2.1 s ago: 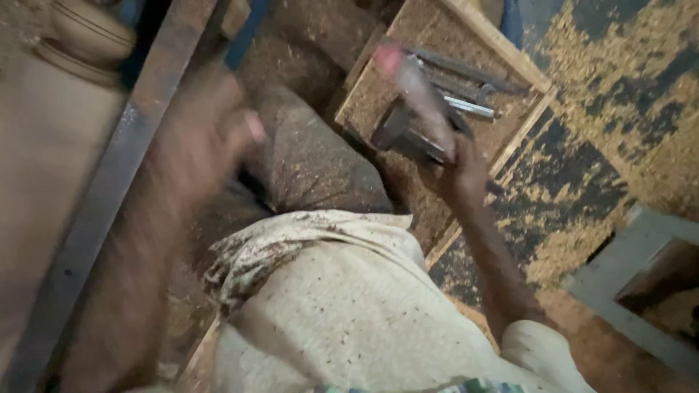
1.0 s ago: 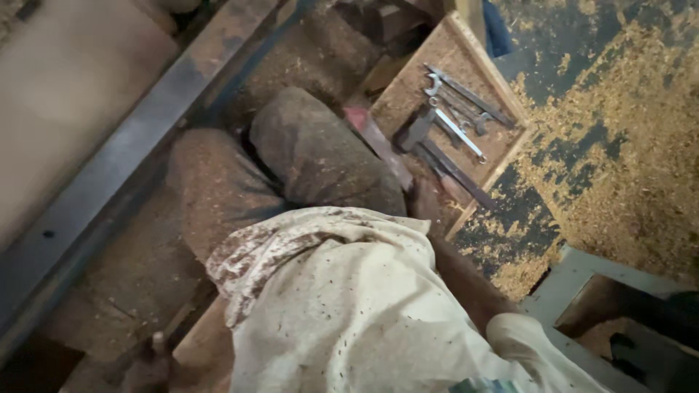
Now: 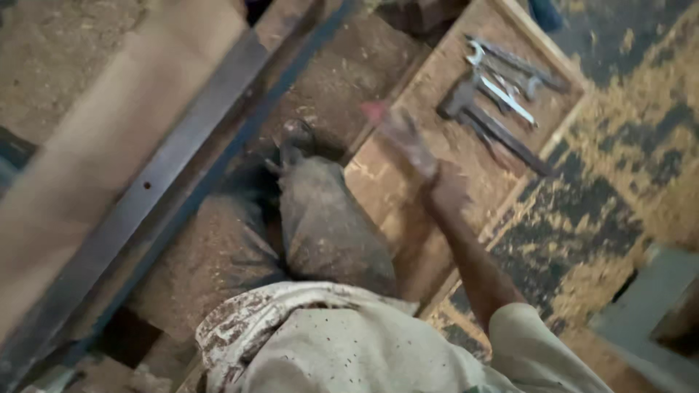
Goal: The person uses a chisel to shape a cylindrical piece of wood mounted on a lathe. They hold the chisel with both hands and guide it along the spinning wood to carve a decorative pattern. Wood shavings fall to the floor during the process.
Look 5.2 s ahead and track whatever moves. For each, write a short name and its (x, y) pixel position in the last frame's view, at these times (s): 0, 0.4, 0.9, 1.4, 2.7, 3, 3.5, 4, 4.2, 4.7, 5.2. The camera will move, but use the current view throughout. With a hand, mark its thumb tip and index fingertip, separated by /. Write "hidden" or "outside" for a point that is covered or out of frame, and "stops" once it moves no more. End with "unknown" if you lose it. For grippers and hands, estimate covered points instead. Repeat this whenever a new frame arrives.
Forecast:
steel ruler in red-tipped plastic sleeve: (403, 141) (371, 173) (371, 173) (457, 41) (419, 102) (392, 160) (406, 148) (391, 147) stops
wide chisel with wooden handle: (487, 142) (487, 142) (512, 83) (464, 15) (445, 123) (432, 171) (483, 164) stops
long flat steel turning chisel: hidden (404, 202) (404, 202) hidden hidden (394, 169) (409, 161) (413, 170) (424, 162) (380, 141) (328, 182)
dark pointed steel chisel: (374, 203) (374, 203) (374, 203) (374, 203) hidden (402, 166) (417, 156) (418, 158) (427, 179) (420, 168) (420, 168)
left hand: (198, 302)/(189, 307) (171, 288)/(162, 289) (174, 306)/(143, 304) (227, 257)/(217, 262) (226, 283)/(222, 283) (200, 275)/(197, 270) (283, 214)/(273, 208) (345, 202)/(334, 197) (362, 191)/(359, 177) (405, 134)/(399, 148) (300, 185)/(305, 154)
right hand: (432, 178)/(437, 164) (480, 125)/(498, 119) (512, 109)/(517, 106) (473, 91)/(480, 102) (427, 145)/(439, 134) (412, 204)/(418, 188) (428, 187)/(438, 179) (430, 204)/(434, 195) (440, 189)/(448, 187) (401, 176)/(399, 170) (355, 213)/(353, 213)

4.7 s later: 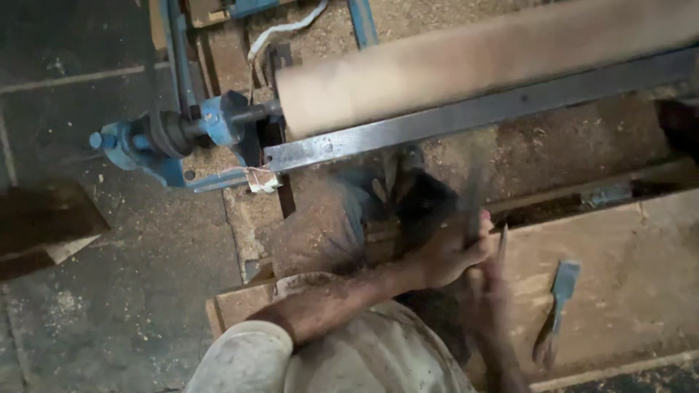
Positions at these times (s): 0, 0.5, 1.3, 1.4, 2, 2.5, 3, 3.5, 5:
long flat steel turning chisel: (474, 213) (403, 210) (387, 190) (387, 189) (393, 183) (388, 179) (383, 179) (376, 179) (353, 177)
left hand: (498, 245)/(484, 248) (376, 210)/(397, 187) (366, 160)/(391, 138) (366, 157)/(391, 135) (372, 152)/(391, 129) (367, 149)/(383, 126) (361, 146)/(380, 126) (355, 147)/(366, 131) (328, 155)/(341, 133)
right hand: (471, 264)/(473, 254) (409, 259)/(407, 255) (391, 227)/(396, 203) (390, 226)/(395, 202) (396, 215)/(396, 191) (395, 212)/(397, 190) (391, 213)/(392, 188) (384, 215)/(384, 189) (374, 212)/(371, 193)

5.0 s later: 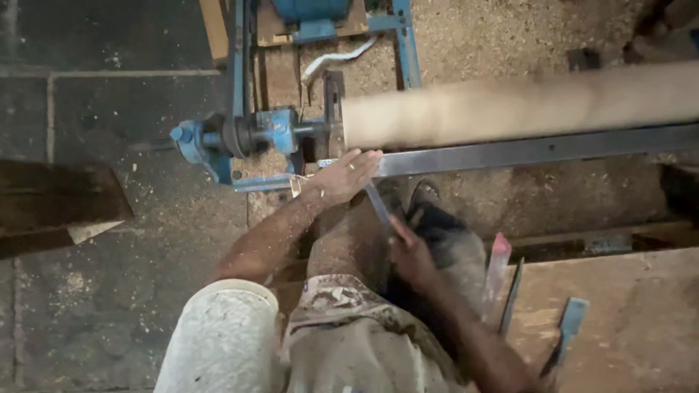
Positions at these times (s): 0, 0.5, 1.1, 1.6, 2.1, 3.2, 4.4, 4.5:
long flat steel turning chisel: (378, 205) (373, 197) (385, 191) (374, 195) (385, 196) (383, 202) (401, 197) (397, 198)
left hand: (359, 181)/(375, 163) (364, 164)/(376, 146) (364, 165)/(372, 145) (366, 161)/(376, 146) (377, 163)/(390, 146) (383, 161)/(403, 150) stops
right hand: (394, 240)/(393, 222) (376, 226)/(378, 206) (398, 222)/(396, 200) (380, 224)/(381, 206) (389, 227)/(393, 207) (379, 230)/(385, 216) (413, 226)/(409, 207) (404, 231)/(402, 212)

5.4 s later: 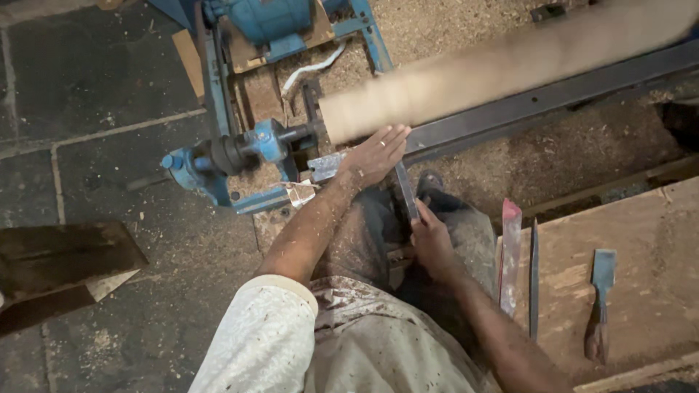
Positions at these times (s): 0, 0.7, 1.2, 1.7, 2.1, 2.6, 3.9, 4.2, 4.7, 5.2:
long flat steel turning chisel: (405, 190) (415, 182) (399, 190) (411, 186) (419, 181) (410, 188) (413, 187) (422, 181) (407, 190) (401, 189)
right hand: (413, 220)/(411, 200) (435, 208)/(430, 192) (403, 223)/(404, 205) (419, 218)/(412, 201) (440, 211)/(437, 194) (420, 217)/(414, 201) (420, 212)/(412, 206) (436, 204)/(429, 185) (412, 217)/(408, 201) (399, 221)/(403, 200)

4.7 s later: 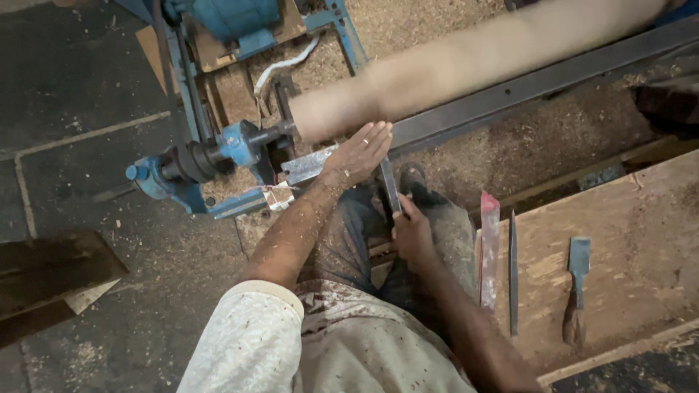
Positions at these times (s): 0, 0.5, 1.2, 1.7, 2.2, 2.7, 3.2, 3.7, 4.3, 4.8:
long flat steel turning chisel: (390, 186) (384, 184) (390, 184) (389, 191) (384, 189) (387, 186) (392, 182) (408, 172) (387, 180) (391, 178)
right hand: (396, 213)/(392, 196) (384, 217)/(386, 196) (394, 212)/(393, 194) (391, 220)/(395, 199) (381, 220)/(389, 199) (385, 218)/(393, 196) (395, 212)/(399, 188) (420, 197)/(414, 174) (386, 211)/(390, 192) (394, 209)/(396, 186)

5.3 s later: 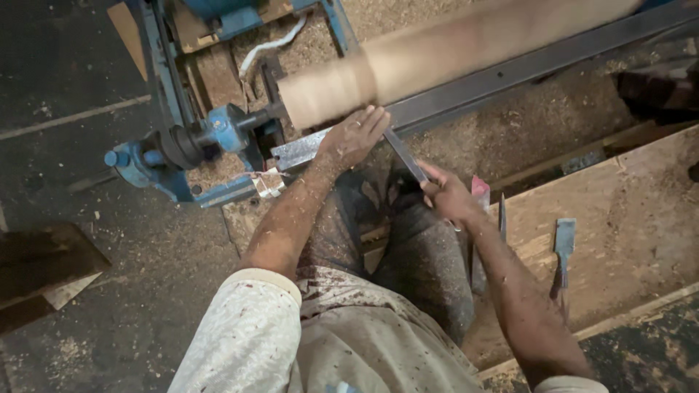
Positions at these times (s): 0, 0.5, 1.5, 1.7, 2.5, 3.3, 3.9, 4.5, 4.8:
long flat steel turning chisel: (405, 156) (385, 170) (388, 168) (380, 173) (390, 159) (375, 173) (387, 166) (375, 171) (371, 169)
left hand: (374, 137)/(384, 115) (370, 141)/(386, 121) (362, 145)/(372, 122) (361, 145)/(375, 122) (365, 145)/(363, 121) (363, 143)/(371, 123) (360, 143)/(363, 122) (356, 144)/(369, 121) (356, 142)/(373, 120)
right hand: (422, 185)/(414, 163) (387, 201)/(391, 179) (398, 198)/(396, 179) (385, 200)/(385, 183) (412, 184)/(404, 164) (382, 203)/(379, 186) (400, 192)/(396, 173) (381, 202)/(379, 186) (372, 201)/(379, 181)

